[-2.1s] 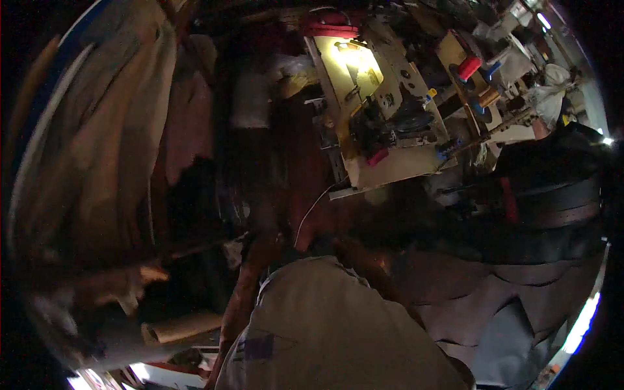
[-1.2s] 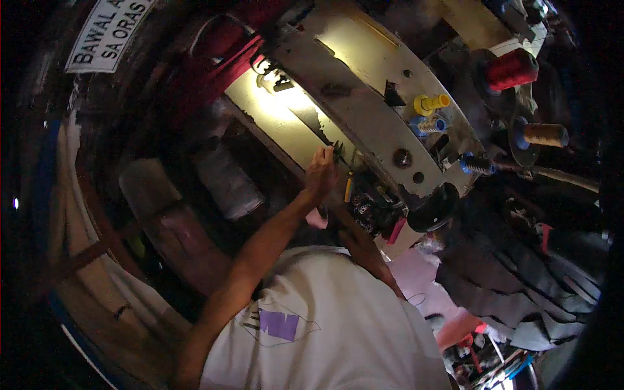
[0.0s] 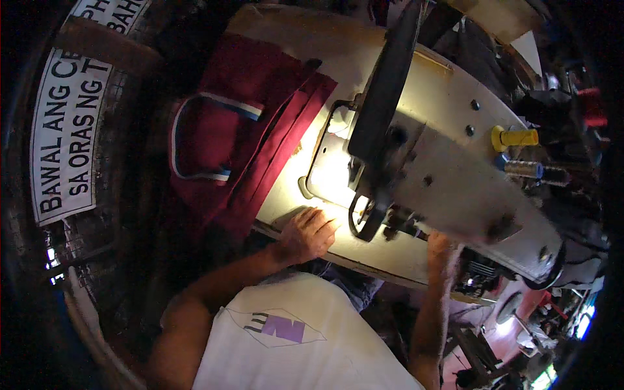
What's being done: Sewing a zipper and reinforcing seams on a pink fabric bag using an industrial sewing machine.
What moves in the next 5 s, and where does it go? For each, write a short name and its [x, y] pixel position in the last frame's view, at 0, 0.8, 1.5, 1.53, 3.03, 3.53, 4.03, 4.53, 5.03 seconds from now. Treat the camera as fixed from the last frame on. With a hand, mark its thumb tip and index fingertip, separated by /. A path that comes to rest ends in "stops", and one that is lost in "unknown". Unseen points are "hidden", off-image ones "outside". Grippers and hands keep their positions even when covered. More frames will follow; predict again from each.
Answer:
pink fabric bag with zipper and striped handles: [249, 132] [245, 134] [241, 198] [241, 199] [261, 212] stops
left hand: [332, 234]/[340, 223] [272, 110]/[265, 97] [282, 188]/[275, 171] [282, 186]/[275, 168] [341, 202]/[343, 189] [358, 194]/[360, 189] [350, 188]/[354, 185] stops
right hand: [437, 228]/[445, 218] [395, 236]/[399, 231] [302, 233]/[311, 211] [297, 231]/[309, 207] [356, 213]/[372, 202] [360, 199]/[363, 197] [354, 200]/[362, 194] [363, 202]/[367, 194] [444, 212]/[448, 207]

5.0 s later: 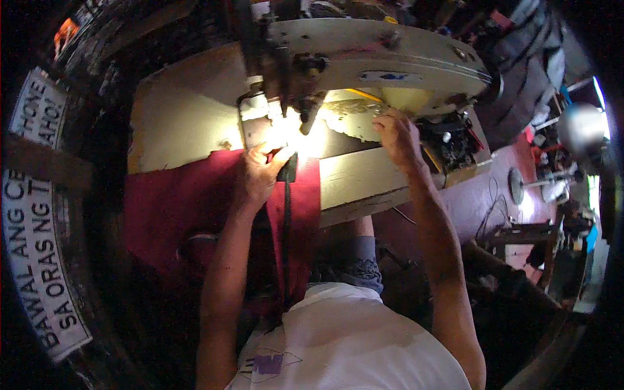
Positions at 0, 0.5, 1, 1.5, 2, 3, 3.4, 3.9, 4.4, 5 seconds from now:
pink fabric bag with zipper and striped handles: [226, 226] [225, 222] [219, 224] [221, 223] [221, 224] [221, 223] [219, 221] [214, 219] [218, 222] [234, 225]
small metal zipper slider: hidden [310, 146] [307, 148] [311, 147] [309, 146] [308, 147] [306, 148] [298, 152] [290, 155] [286, 152]
left hand: [290, 151]/[292, 147] [300, 148]/[300, 144] [296, 145]/[300, 150] [298, 147]/[302, 146] [296, 145]/[303, 142] [298, 145]/[298, 145] [297, 145]/[299, 141] [292, 146]/[295, 146] [285, 144]/[290, 143] [283, 141]/[290, 141]
right hand: [378, 127]/[378, 121] [320, 144]/[321, 142] [313, 143]/[312, 134] [323, 145]/[321, 136] [315, 139]/[312, 130] [312, 139]/[311, 135] [311, 142]/[312, 138] [298, 162]/[298, 145] [297, 150]/[293, 148] [297, 142]/[300, 128]

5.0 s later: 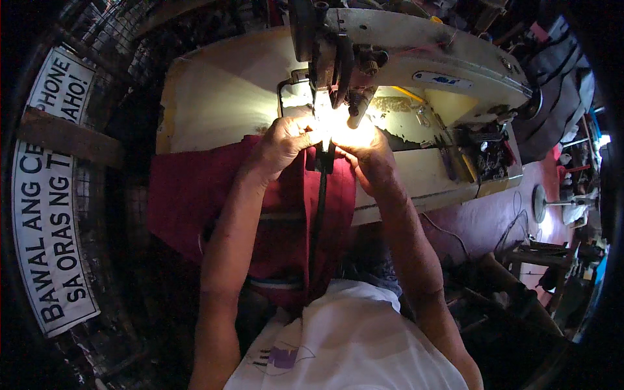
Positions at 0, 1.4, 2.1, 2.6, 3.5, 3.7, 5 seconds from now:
right hand: [339, 136]/[342, 122] [334, 138]/[341, 139] [332, 149]/[332, 131] [336, 142]/[339, 132] [333, 140]/[335, 137] [332, 139]/[333, 139] [337, 130]/[336, 123]

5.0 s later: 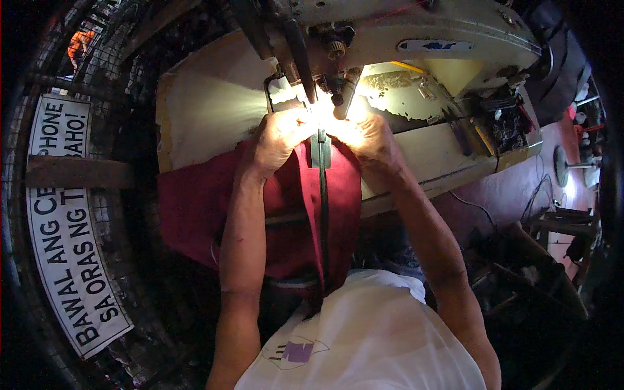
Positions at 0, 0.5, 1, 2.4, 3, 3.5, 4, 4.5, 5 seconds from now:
pink fabric bag with zipper and striped handles: [273, 219] [275, 218] [276, 217] [274, 218] [275, 217] [276, 215] [276, 218] [276, 215] [246, 216]
left hand: [316, 125]/[321, 128] [314, 124]/[320, 124] [317, 122]/[322, 123] [316, 118]/[320, 121] [317, 123]/[322, 121] [314, 118]/[321, 119] [321, 123]/[322, 116] [319, 122]/[315, 114] [318, 158]/[289, 132]
right hand: [330, 121]/[328, 112] [330, 127]/[327, 124] [328, 125]/[331, 122] [326, 137]/[329, 120] [334, 144]/[328, 135] [332, 143]/[331, 133] [328, 149]/[328, 141] [335, 229]/[327, 215] [337, 229]/[328, 214]

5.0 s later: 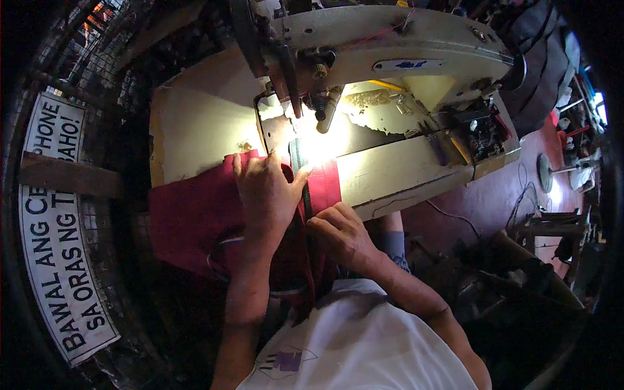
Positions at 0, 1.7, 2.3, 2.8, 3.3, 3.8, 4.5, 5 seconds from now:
pink fabric bag with zipper and striped handles: [234, 224] [184, 177] [196, 178] [196, 179] [204, 166] [200, 165] [202, 178] [197, 176]
small pink fabric strip: [503, 127] [503, 127] [503, 127] [503, 127] [503, 127] [497, 122] [526, 143] [302, 156]
left hand: [302, 171]/[276, 146] [266, 173]/[265, 163] [286, 171]/[287, 159] [282, 150]/[284, 137] [274, 160]/[283, 152] [271, 160]/[280, 153] [280, 159]/[284, 153] [282, 162]/[285, 151]
right hand: [321, 238]/[312, 223] [244, 226]/[237, 222] [298, 192]/[289, 171] [297, 197]/[288, 169] [306, 192]/[302, 171] [506, 134]/[508, 125] [525, 159]/[522, 155] [320, 141]/[317, 147]

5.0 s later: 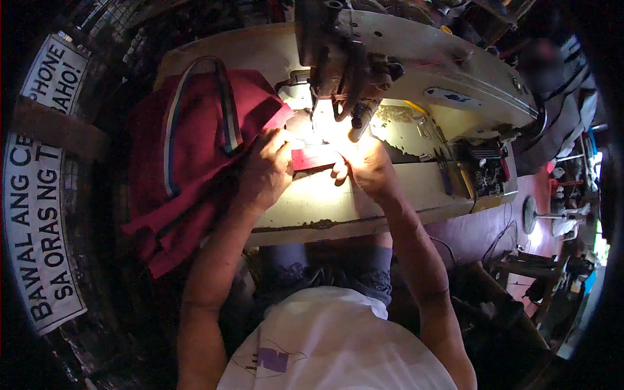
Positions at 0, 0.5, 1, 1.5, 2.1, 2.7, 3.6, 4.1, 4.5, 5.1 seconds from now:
pink fabric bag with zipper and striped handles: [195, 156] [199, 155] [198, 153] [201, 152] [200, 153] [197, 160] [202, 157] [201, 150] [204, 147] [204, 144]
small pink fabric strip: [315, 157] [316, 161] [322, 156] [324, 154] [326, 157] [324, 158] [320, 149] [308, 144] [313, 142] [315, 144]
left hand: [290, 159]/[297, 148] [285, 157]/[296, 135] [289, 147]/[293, 135] [305, 161]/[309, 148] [308, 169]/[315, 156] [302, 154]/[303, 129] [296, 147]/[306, 142] [297, 154]/[310, 141] [299, 159]/[311, 139] [298, 168]/[312, 147]
right hand: [337, 146]/[332, 151] [340, 159]/[339, 145] [348, 150]/[357, 131] [381, 156]/[394, 134] [345, 176]/[346, 157] [343, 159]/[346, 151] [352, 136]/[356, 135] [342, 157]/[331, 145] [344, 157]/[334, 146] [360, 128]/[360, 114]

